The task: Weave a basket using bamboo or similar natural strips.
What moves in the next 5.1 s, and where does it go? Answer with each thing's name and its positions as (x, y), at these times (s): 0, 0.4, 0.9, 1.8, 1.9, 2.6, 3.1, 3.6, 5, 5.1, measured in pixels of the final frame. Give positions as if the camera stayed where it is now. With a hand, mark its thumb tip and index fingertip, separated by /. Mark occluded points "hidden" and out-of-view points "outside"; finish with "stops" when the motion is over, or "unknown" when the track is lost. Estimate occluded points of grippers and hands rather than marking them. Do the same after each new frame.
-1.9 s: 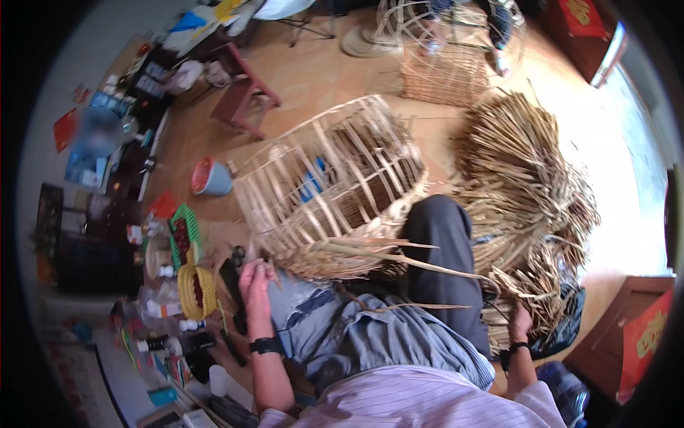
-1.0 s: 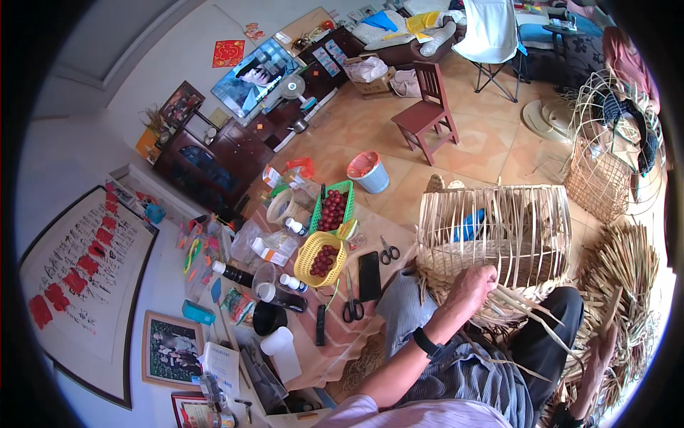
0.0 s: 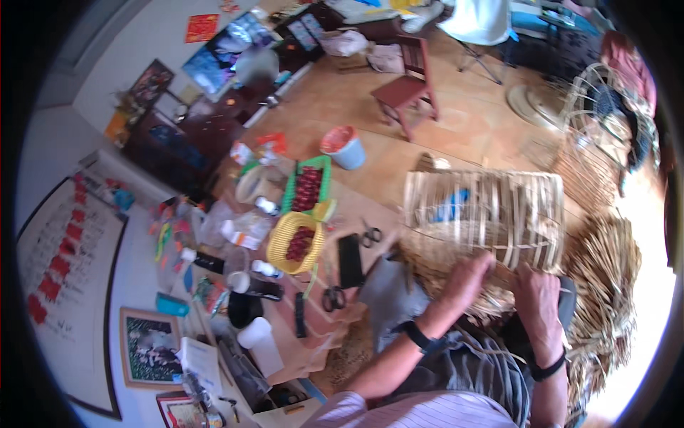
dried reed strip: (507, 276) (556, 316) (560, 313) (572, 306) (566, 320) (556, 294) (549, 291) (572, 304) (522, 293) (514, 299)
left hand: (485, 269)/(488, 266) (484, 270)/(491, 251) (480, 275)/(486, 266) (486, 272)/(481, 269) (486, 271)/(482, 268) (486, 271)/(493, 266) (484, 273)/(491, 269) (488, 294)/(494, 258) (485, 293)/(497, 267) (487, 293)/(499, 266)
right hand: (516, 275)/(523, 280) (511, 273)/(517, 275) (511, 283)/(514, 274) (523, 285)/(526, 283) (519, 294)/(523, 292) (518, 302)/(528, 295) (492, 295)/(493, 291) (512, 262)/(508, 249) (537, 269)/(541, 265) (526, 284)/(528, 280)

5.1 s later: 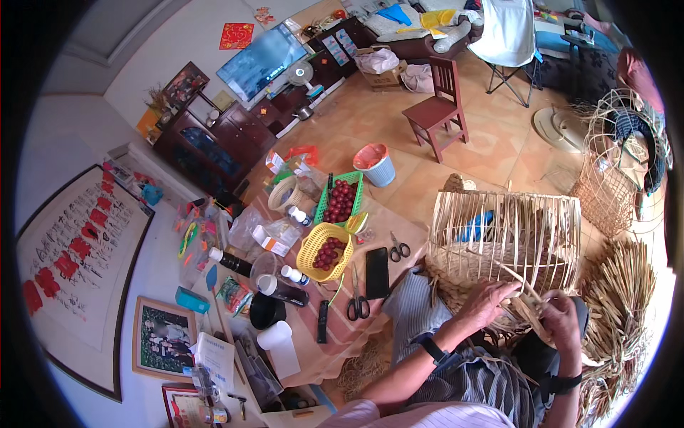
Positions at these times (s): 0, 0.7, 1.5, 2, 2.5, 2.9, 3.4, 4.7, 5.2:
dried reed strip: (530, 317) (521, 326) (511, 332) (504, 319) (544, 300) (545, 291) (549, 263) (531, 274) (528, 247)
left hand: (505, 311)/(518, 285) (512, 297)/(504, 298) (478, 287)/(490, 282) (480, 306)/(493, 286) (486, 293)/(488, 283) (481, 291)/(492, 286) (484, 300)/(489, 278) (483, 296)/(491, 290) (481, 295)/(493, 292)
right hand: (541, 303)/(544, 299) (533, 304)/(538, 308) (566, 306)/(555, 304) (511, 327)/(516, 327) (497, 327)/(508, 310) (499, 289)/(506, 279) (502, 273)/(502, 267) (500, 281)/(503, 274) (500, 290)/(509, 283)

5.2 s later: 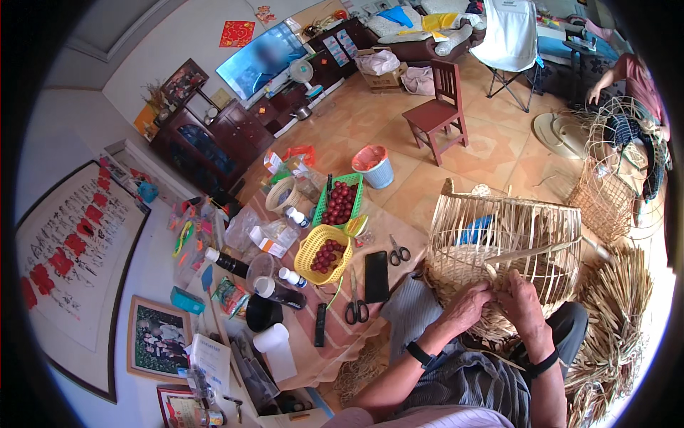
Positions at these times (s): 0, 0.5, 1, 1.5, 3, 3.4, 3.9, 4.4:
dried reed strip: (529, 253) (533, 243) (480, 278) (501, 286) (548, 326) (559, 334) (569, 335) (568, 353)
left hand: (480, 300)/(493, 297) (499, 297)/(494, 295) (502, 296)/(498, 294) (503, 298)/(495, 296) (480, 287)/(495, 281) (492, 311)/(505, 290) (492, 312)/(504, 294) (497, 311)/(506, 298)
right hand: (500, 296)/(510, 288) (516, 301)/(528, 302) (516, 300)/(526, 289) (541, 316)/(546, 317) (519, 364)/(522, 344) (511, 323)/(507, 311) (518, 293)/(518, 284) (513, 298)/(519, 287)

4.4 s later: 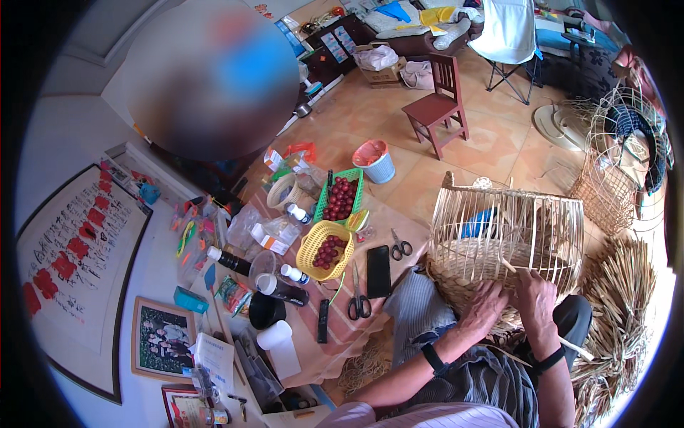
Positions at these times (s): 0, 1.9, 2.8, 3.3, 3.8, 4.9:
partly woven basket: (506, 255) (531, 250) (531, 250) (512, 254) stops
dried reed strip: (572, 347) (521, 348) (537, 342) (567, 367) (566, 354) (527, 320)
dried reed strip: hidden (554, 392) (603, 313) (570, 338) (571, 339) (583, 346)
left hand: (500, 304)/(509, 291) (478, 300)/(491, 273) (483, 287)/(495, 273) (505, 290)/(509, 287) (508, 284)/(514, 275) (515, 292)/(525, 274)
right hand: (516, 291)/(522, 280) (544, 408)/(557, 401) (596, 325)/(611, 307) (529, 305)/(533, 296) (520, 291)/(527, 283) (540, 323)/(544, 309)

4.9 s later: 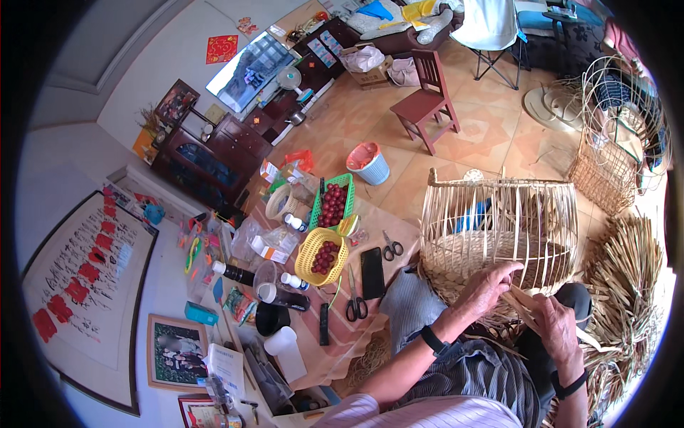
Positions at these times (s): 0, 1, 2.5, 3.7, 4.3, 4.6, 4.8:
dried reed strip: (522, 312) (547, 357) hidden hidden hidden hidden hidden
dried reed strip: (582, 336) (562, 303) (543, 279) (494, 295) (522, 267) (522, 265) (506, 264)
left hand: (507, 285)/(517, 265) (501, 285)/(507, 281) (505, 295)/(510, 272) (502, 302)/(510, 285) (502, 302)/(507, 287) (504, 307)/(512, 285) (497, 310)/(506, 291)
right hand: (536, 315)/(539, 300) (503, 332)/(511, 332) (517, 271)/(515, 262) (517, 283)/(521, 273) (543, 290)/(549, 286) (545, 303)/(551, 296) (525, 305)/(536, 299)

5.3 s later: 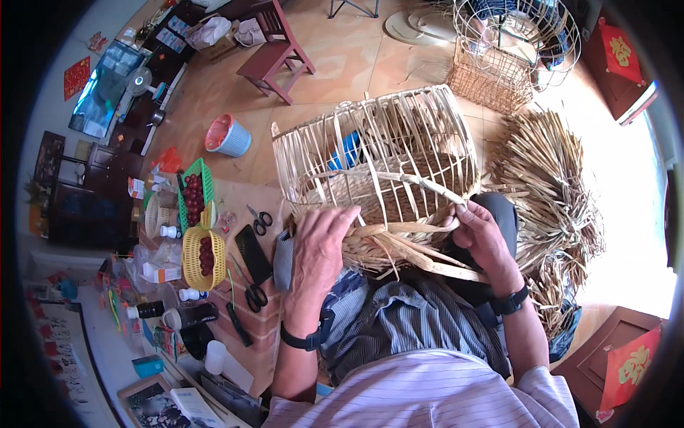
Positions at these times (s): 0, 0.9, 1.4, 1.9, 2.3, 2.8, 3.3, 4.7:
partly woven basket: (376, 173) (374, 186) (375, 186) (372, 185) (370, 188) (373, 184) (374, 181) (370, 176)
dried reed strip: (417, 182) (408, 223) (419, 196) (482, 157) (408, 85) (326, 244) (348, 210) (382, 203)
left hand: (352, 236)/(363, 218) (381, 225)/(385, 216) (391, 227)/(386, 216) (394, 224)/(387, 204) (412, 238)/(392, 209) (411, 241)/(399, 224) (398, 229)/(397, 229) (369, 209)/(365, 215)
right hand: (460, 204)/(450, 211) (431, 221)/(435, 216) (425, 230)/(429, 217) (406, 205)/(406, 190) (388, 199)/(389, 188) (397, 215)/(398, 204) (418, 220)/(424, 206) (417, 217)/(420, 219)

